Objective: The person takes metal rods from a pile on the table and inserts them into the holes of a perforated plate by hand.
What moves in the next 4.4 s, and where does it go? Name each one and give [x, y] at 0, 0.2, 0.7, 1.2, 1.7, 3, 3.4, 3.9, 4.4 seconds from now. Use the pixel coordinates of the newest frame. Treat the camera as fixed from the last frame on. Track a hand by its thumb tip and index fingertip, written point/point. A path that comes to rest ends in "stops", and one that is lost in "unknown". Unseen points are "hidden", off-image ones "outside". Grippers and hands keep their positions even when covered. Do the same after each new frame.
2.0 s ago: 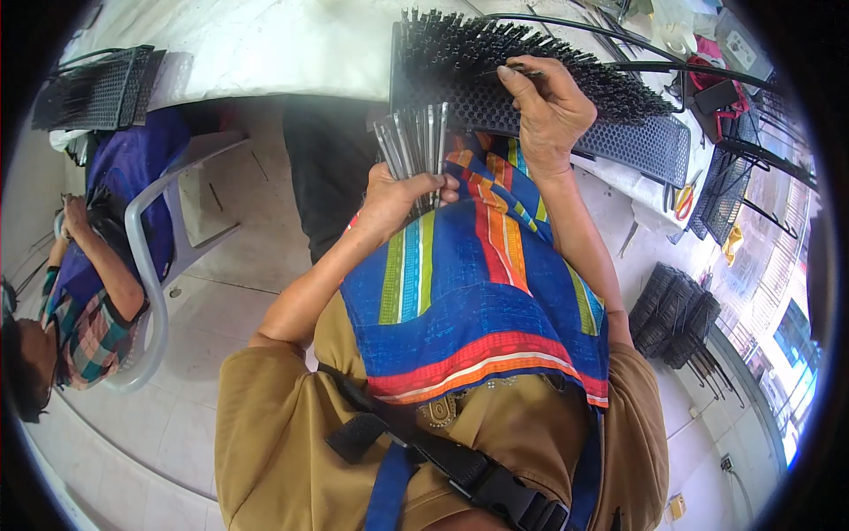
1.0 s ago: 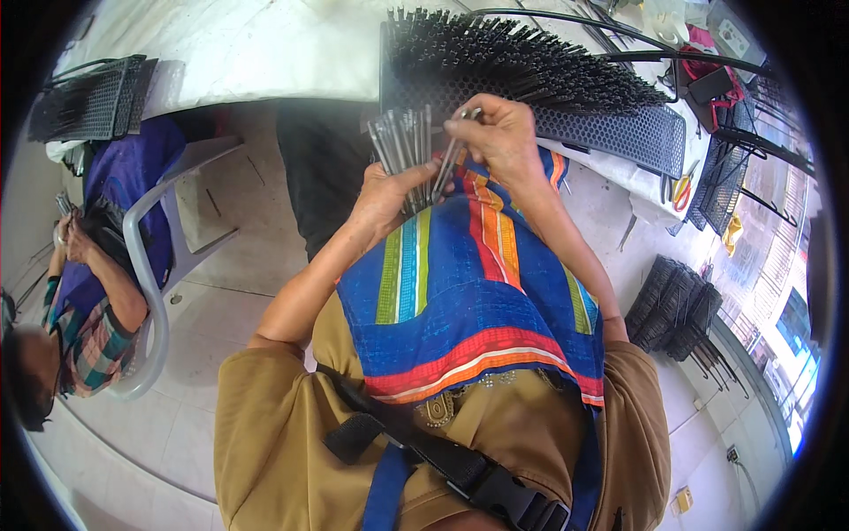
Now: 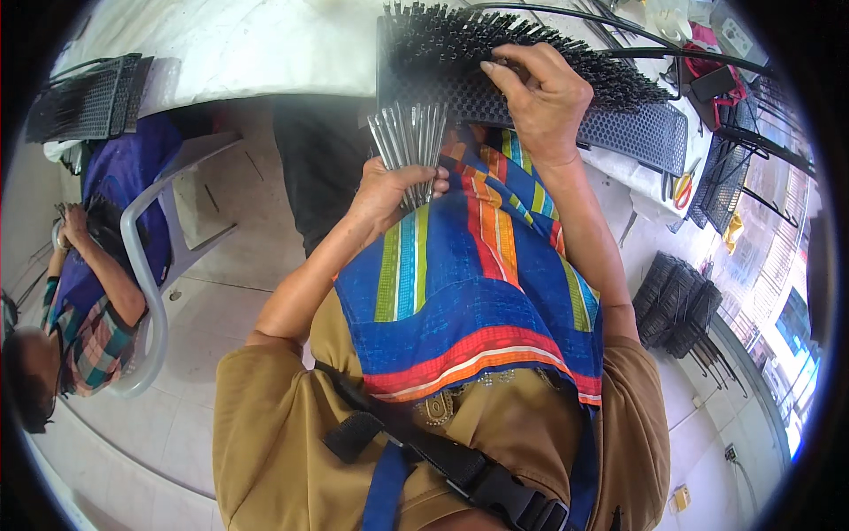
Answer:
bundle of metal rods: [411, 146] [414, 145] [415, 151] [414, 153] [411, 159] [430, 165] [418, 149] [424, 156] [415, 152]
left hand: [433, 172]/[437, 159] [434, 172]/[439, 160] [441, 181]/[449, 161] [440, 178]/[448, 159] [433, 190]/[434, 179] [454, 205]/[460, 184] [448, 187]/[447, 164] [449, 188]/[453, 173] [446, 181]/[446, 171]
right hand: [496, 65]/[501, 53] [491, 56]/[493, 45] [440, 137]/[442, 124] [445, 137]/[445, 133] [466, 157]/[459, 109] [463, 148]/[450, 123] [487, 112]/[473, 115] [462, 133]/[465, 139] [457, 143]/[465, 149]

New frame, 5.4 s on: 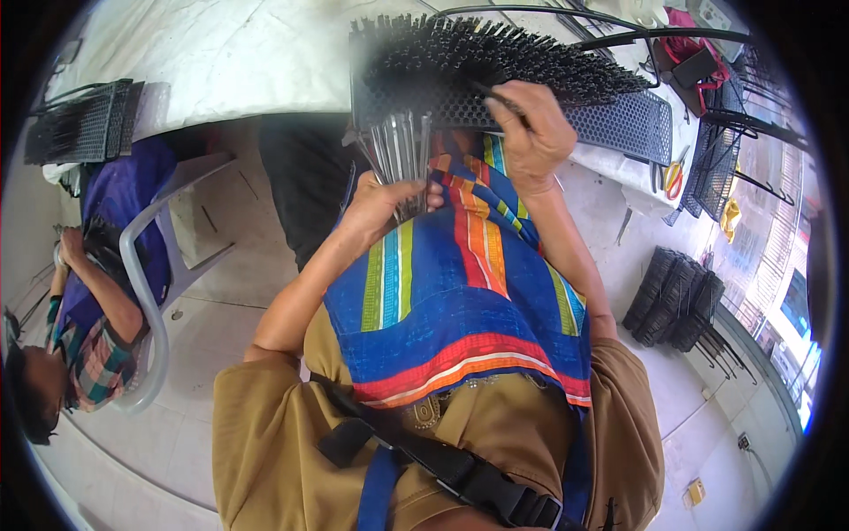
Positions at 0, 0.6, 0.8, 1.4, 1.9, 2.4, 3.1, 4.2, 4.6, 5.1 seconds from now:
thin metal rod: [496, 98] [485, 112] [484, 95] [488, 67] [483, 64] [501, 61] hidden hidden hidden hidden
thin metal rod: hidden hidden [441, 149] [436, 148] [436, 147] [434, 142] [440, 146] [493, 60] [489, 57] hidden
right hand: [495, 97]/[501, 88] [479, 111]/[484, 100] [483, 99]/[488, 87] [486, 73]/[484, 62] [480, 70]/[480, 57] [490, 70]/[497, 53] [474, 112]/[478, 100] [498, 70]/[499, 49] [497, 66]/[498, 51] [431, 140]/[439, 143]

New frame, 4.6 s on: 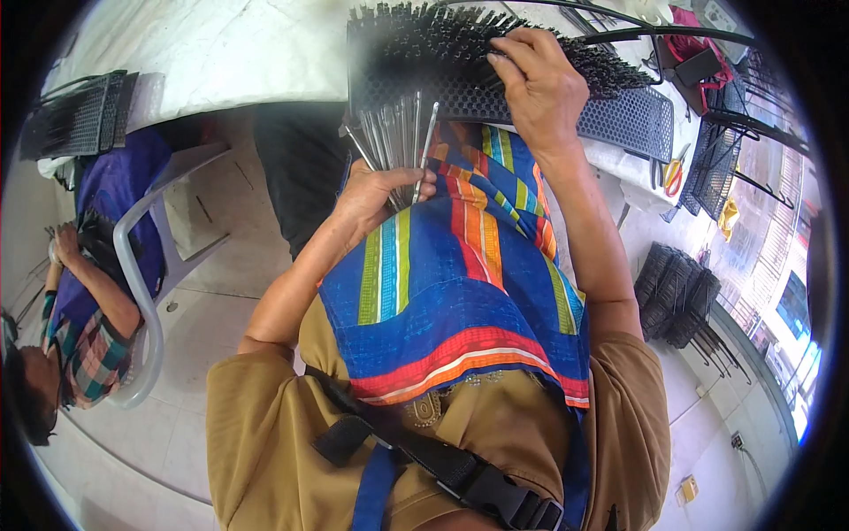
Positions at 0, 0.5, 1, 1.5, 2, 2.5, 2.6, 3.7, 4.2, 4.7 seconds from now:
bundle of metal rods: [397, 143] [399, 152] [379, 154] [360, 154] [364, 148] [361, 149] [361, 149] [370, 144] stops
thin metal rod: [427, 146] [435, 143] [420, 141] [416, 72] [391, 60] [378, 64] hidden hidden hidden hidden
thin metal rod: hidden hidden hidden hidden hidden [388, 140] [391, 139] [386, 58] hidden hidden
left hand: [420, 174]/[425, 162] [428, 180]/[431, 160] [412, 178]/[410, 162] [389, 170]/[393, 162] [392, 172]/[397, 163] [391, 174]/[395, 161] [391, 176]/[396, 160] [394, 165]/[399, 155] [401, 168]/[406, 153] [397, 168]/[399, 152]
right hand: [500, 59]/[502, 43] [430, 131]/[438, 135] [426, 119]/[427, 117] [436, 67]/[441, 52] [388, 65]/[390, 53] [386, 74]/[386, 66] [403, 90]/[405, 83] [394, 72]/[389, 54] [415, 132]/[420, 128] [407, 166]/[406, 156]

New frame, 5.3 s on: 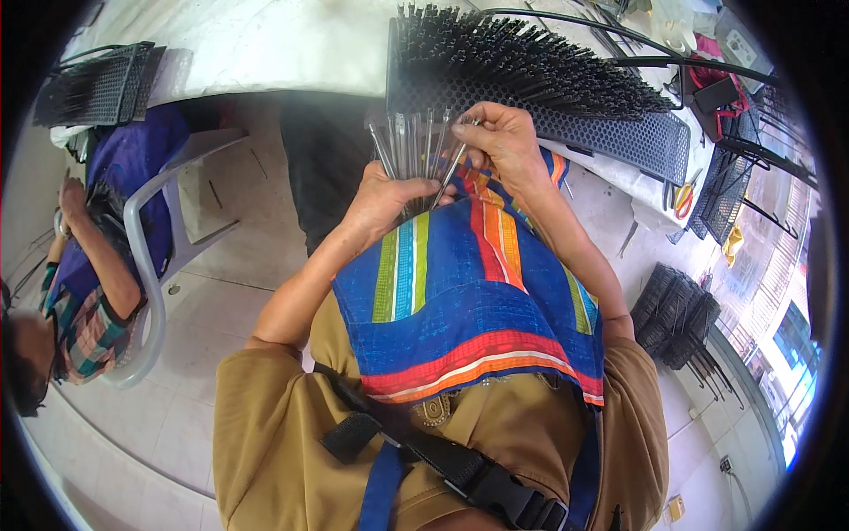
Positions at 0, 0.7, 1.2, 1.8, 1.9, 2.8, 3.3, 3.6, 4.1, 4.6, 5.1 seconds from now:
thin metal rod: [452, 166] [469, 74] [450, 98] [439, 63] hidden hidden hidden hidden hidden hidden hidden
thin metal rod: hidden hidden [436, 138] [439, 134] [441, 136] [499, 75] [488, 78] [485, 68] [466, 60] hidden hidden
thin metal rod: hidden hidden hidden hidden hidden hidden hidden hidden [443, 141] [454, 147] [467, 164]
left hand: [436, 183]/[444, 160] [429, 169]/[435, 159] [429, 169]/[434, 159] [432, 172]/[436, 155] [435, 174]/[438, 152] [437, 171]/[443, 159] [438, 170]/[445, 157] [438, 170]/[445, 157] [439, 169]/[444, 158] [448, 176]/[453, 159] [453, 172]/[464, 166]
right hand: [456, 128]/[457, 125] [491, 75]/[492, 63] [464, 109]/[467, 98] [451, 72]/[448, 60] [458, 86]/[463, 76] [494, 78]/[499, 67] [487, 79]/[492, 68] [484, 71]/[488, 61] [471, 66]/[472, 49] [457, 140]/[464, 127] [456, 148]/[456, 144]

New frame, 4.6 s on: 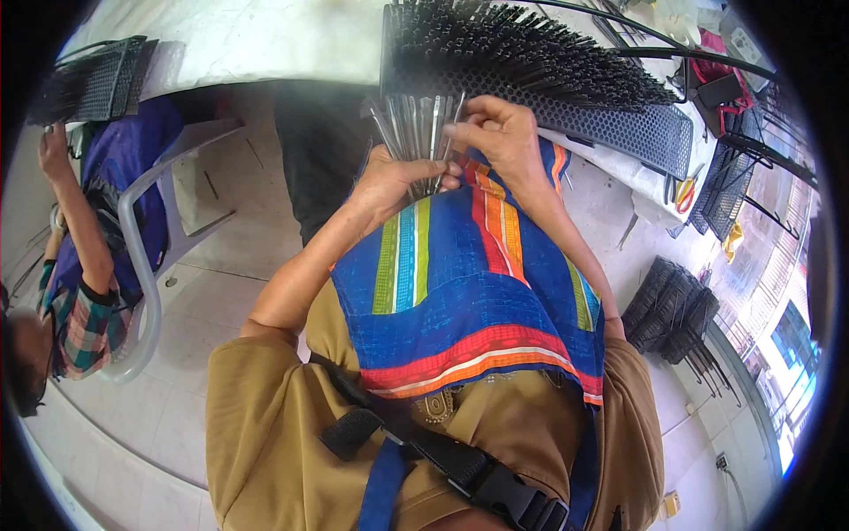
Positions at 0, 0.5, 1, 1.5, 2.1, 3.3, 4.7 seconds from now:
bundle of metal rods: [411, 138] [418, 143] [411, 119] [421, 135] [410, 133] [414, 127] [422, 133]
thin metal rod: [451, 135] [465, 153] [439, 118] [456, 146] [516, 93] [491, 79] [531, 72]
left hand: [445, 165]/[450, 147] [450, 160]/[461, 154] [427, 127]/[437, 129] [449, 165]/[455, 151] [438, 156]/[446, 148] stops
right hand: [454, 128]/[461, 115] [453, 136]/[453, 132] [443, 187]/[437, 155] [457, 129]/[463, 122] [531, 84]/[532, 75] [492, 83]/[495, 66] [550, 79]/[551, 67]

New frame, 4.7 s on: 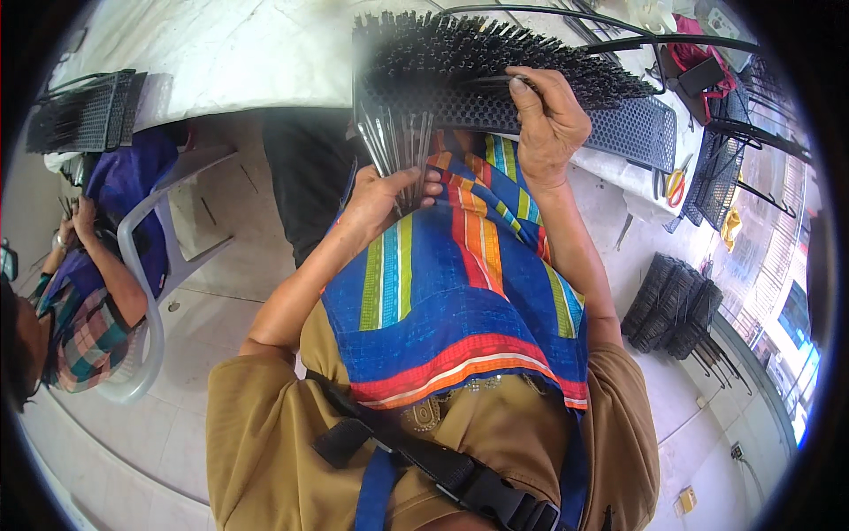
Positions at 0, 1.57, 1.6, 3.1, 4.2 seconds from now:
bundle of metal rods: [398, 150] [399, 156] [398, 155] [395, 147] [381, 152]
thin metal rod: hidden [433, 161] [438, 156] [503, 73] hidden
right hand: [514, 84]/[514, 72] [438, 144]/[438, 141] [443, 143]/[443, 140] [499, 79]/[510, 68] [424, 124]/[423, 113]

